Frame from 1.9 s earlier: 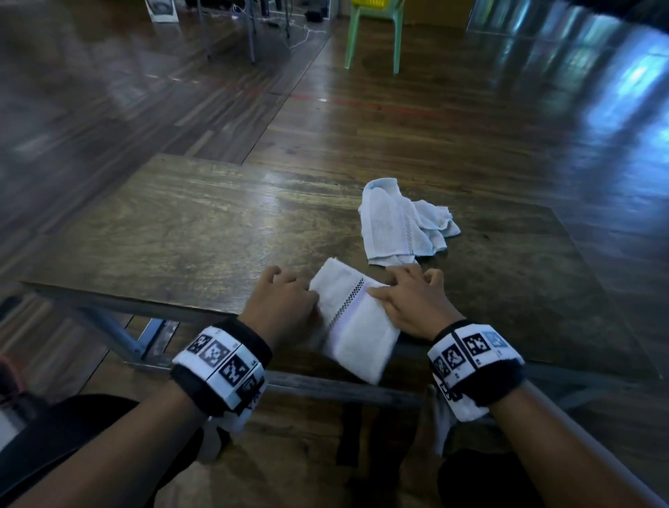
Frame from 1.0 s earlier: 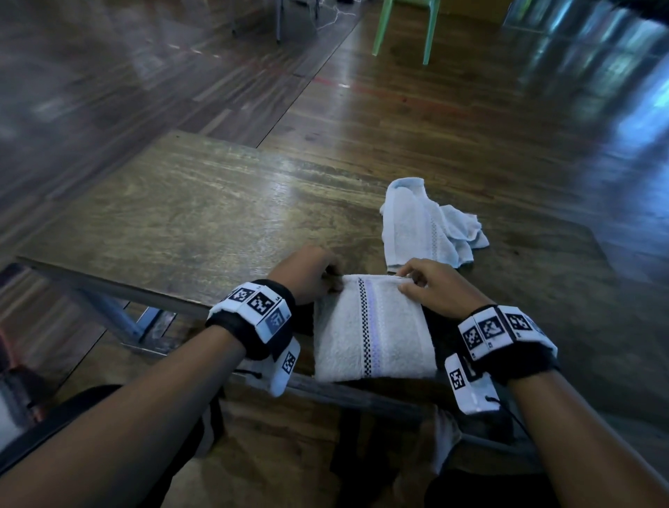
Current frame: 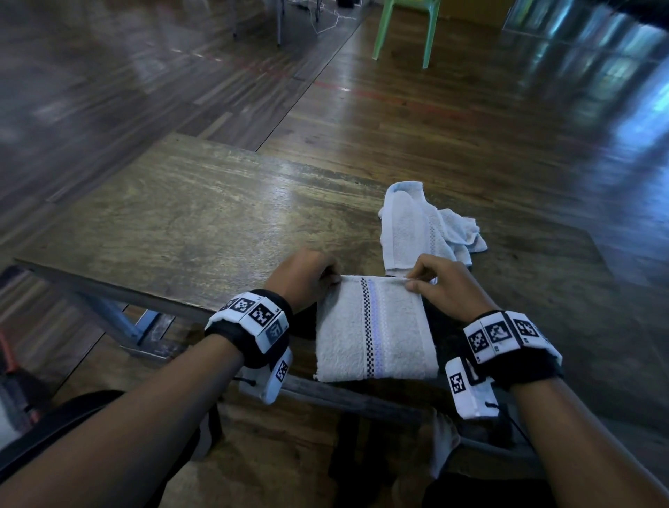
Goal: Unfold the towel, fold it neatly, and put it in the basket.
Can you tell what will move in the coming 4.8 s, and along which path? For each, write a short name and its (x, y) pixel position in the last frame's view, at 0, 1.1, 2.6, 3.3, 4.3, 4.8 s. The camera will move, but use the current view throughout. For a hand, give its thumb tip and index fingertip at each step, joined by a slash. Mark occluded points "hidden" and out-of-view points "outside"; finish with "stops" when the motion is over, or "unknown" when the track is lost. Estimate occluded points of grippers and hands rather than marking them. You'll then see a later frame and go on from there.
white striped towel: (374, 328) (377, 319) (378, 321) (368, 414) hidden outside
left hand: (330, 276)/(334, 279) (375, 315)/(363, 278) (340, 300)/(322, 313) (316, 368)/(316, 368) unknown
right hand: (407, 284)/(411, 282) (385, 307)/(391, 277) (410, 301)/(414, 316) (436, 391)/(421, 384) unknown

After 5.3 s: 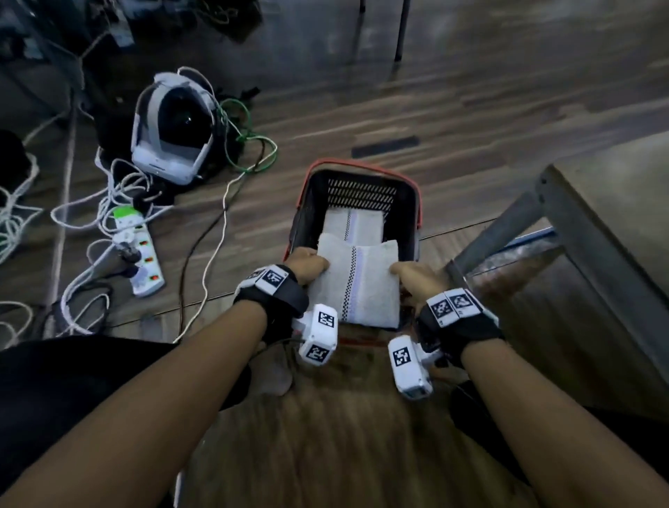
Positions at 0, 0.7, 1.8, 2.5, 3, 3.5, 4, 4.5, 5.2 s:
white striped towel: (355, 281) (354, 223) (354, 224) (354, 230) (354, 230) (354, 230) hidden hidden hidden
left hand: (325, 268)/(330, 270) (329, 219)/(327, 220) (347, 223)/(341, 204) (341, 226)/(329, 229) outside unknown
right hand: (389, 270)/(385, 274) (378, 214)/(378, 220) (360, 225)/(375, 210) (367, 246)/(384, 256) outside unknown

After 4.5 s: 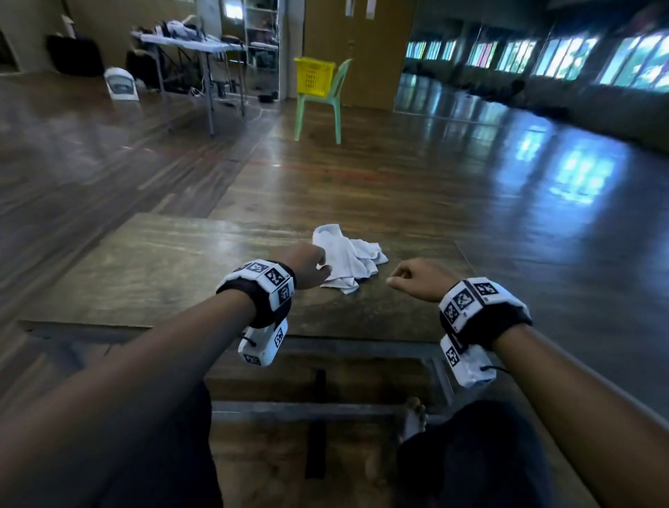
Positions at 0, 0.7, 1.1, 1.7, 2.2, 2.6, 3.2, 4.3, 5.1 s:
white striped towel: (345, 258) (341, 251) (342, 255) (320, 259) (345, 285) (341, 272) (373, 271) (384, 172) (347, 155)
left hand: (329, 263)/(317, 266) (333, 280)/(331, 273) (330, 267)/(327, 267) (329, 171)/(331, 173) (328, 167)/(308, 172) (337, 107)/(335, 119) (379, 118)/(353, 140) unknown
right hand: (387, 281)/(396, 288) (348, 279)/(344, 272) (339, 283)/(339, 277) (354, 194)/(354, 195) (356, 139)/(361, 143) (375, 123)/(380, 126) (440, 97)/(441, 97) unknown

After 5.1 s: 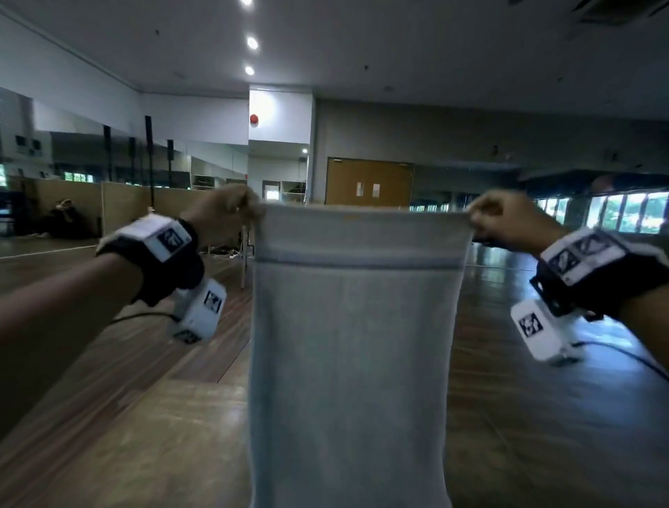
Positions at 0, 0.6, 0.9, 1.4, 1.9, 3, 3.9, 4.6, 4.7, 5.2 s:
white striped towel: (352, 356) (353, 328) (341, 400) outside outside outside outside outside outside outside
left hand: (257, 207)/(256, 211) (256, 236)/(253, 241) (254, 313)/(247, 319) (245, 492)/(239, 494) (273, 500)/(257, 503) (275, 455)/(262, 461) (273, 462)/(271, 463) (250, 472)/(248, 471) (244, 483)/(244, 482) (227, 472)/(222, 473)
right hand: (471, 217)/(466, 214) (466, 237)/(464, 237) (446, 310)/(446, 311) (417, 503)/(417, 506) outside/(404, 507) (402, 462)/(401, 464) (398, 475)/(395, 475) (405, 491)/(395, 481) (412, 495)/(402, 486) (450, 480)/(441, 478)

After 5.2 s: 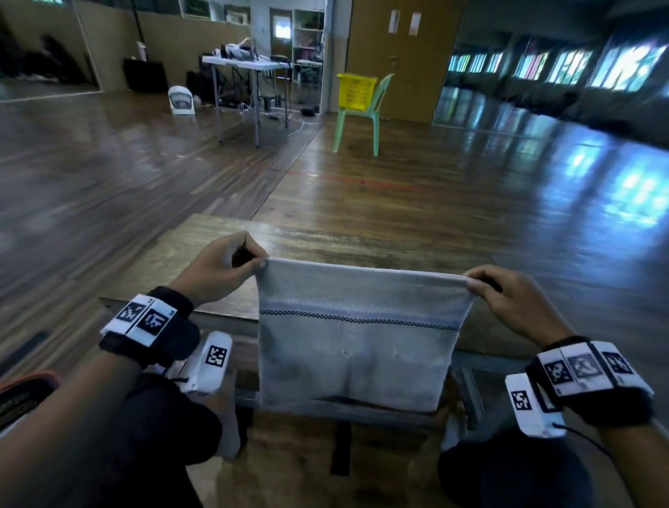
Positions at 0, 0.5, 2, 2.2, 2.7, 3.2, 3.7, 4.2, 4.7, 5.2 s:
white striped towel: (358, 333) (371, 318) (353, 307) (355, 313) (356, 307) (352, 308) (354, 310) (354, 306) (362, 242) (360, 286)
left hand: (265, 261)/(260, 261) (272, 248)/(275, 251) (285, 313)/(282, 310) (289, 312)/(286, 310) (297, 275)/(296, 273) (298, 274)/(299, 273) (299, 274)/(299, 276) (296, 269)/(299, 269) (296, 237)/(301, 231) (294, 292)/(299, 290)
right hand: (468, 282)/(459, 280) (488, 277)/(480, 276) (443, 334)/(437, 331) (432, 333)/(428, 330) (419, 288)/(414, 285) (408, 287)/(407, 287) (409, 290)/(406, 291) (411, 294)/(405, 293) (430, 260)/(428, 253) (422, 313)/(418, 307)

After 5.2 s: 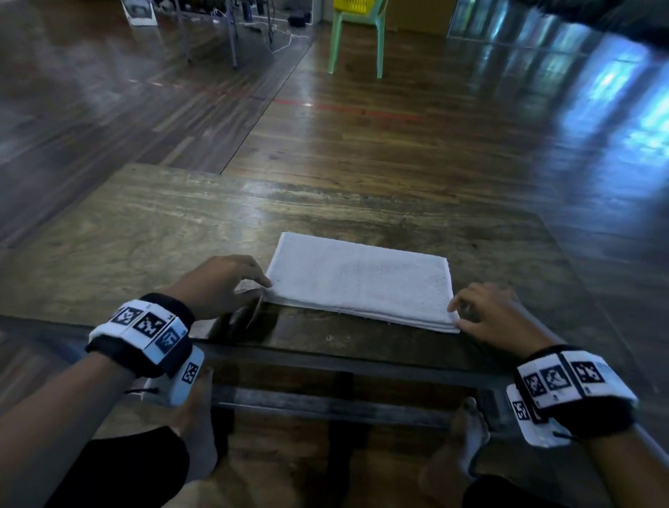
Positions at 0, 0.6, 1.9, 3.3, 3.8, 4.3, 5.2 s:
white striped towel: (362, 281) (365, 282) (373, 284) (366, 307) (320, 296) (339, 298) (336, 298)
left hand: (262, 294)/(270, 288) (266, 282)/(273, 280) (295, 296)/(298, 292) (283, 323)/(261, 327) (248, 271)/(232, 265) (326, 318)/(330, 303) (358, 344)/(354, 324)
right hand: (453, 319)/(447, 309) (465, 311)/(457, 310) (439, 340)/(434, 333) (295, 261)/(294, 258) (291, 209)/(288, 204) (376, 248)/(369, 253) (388, 281)/(391, 282)

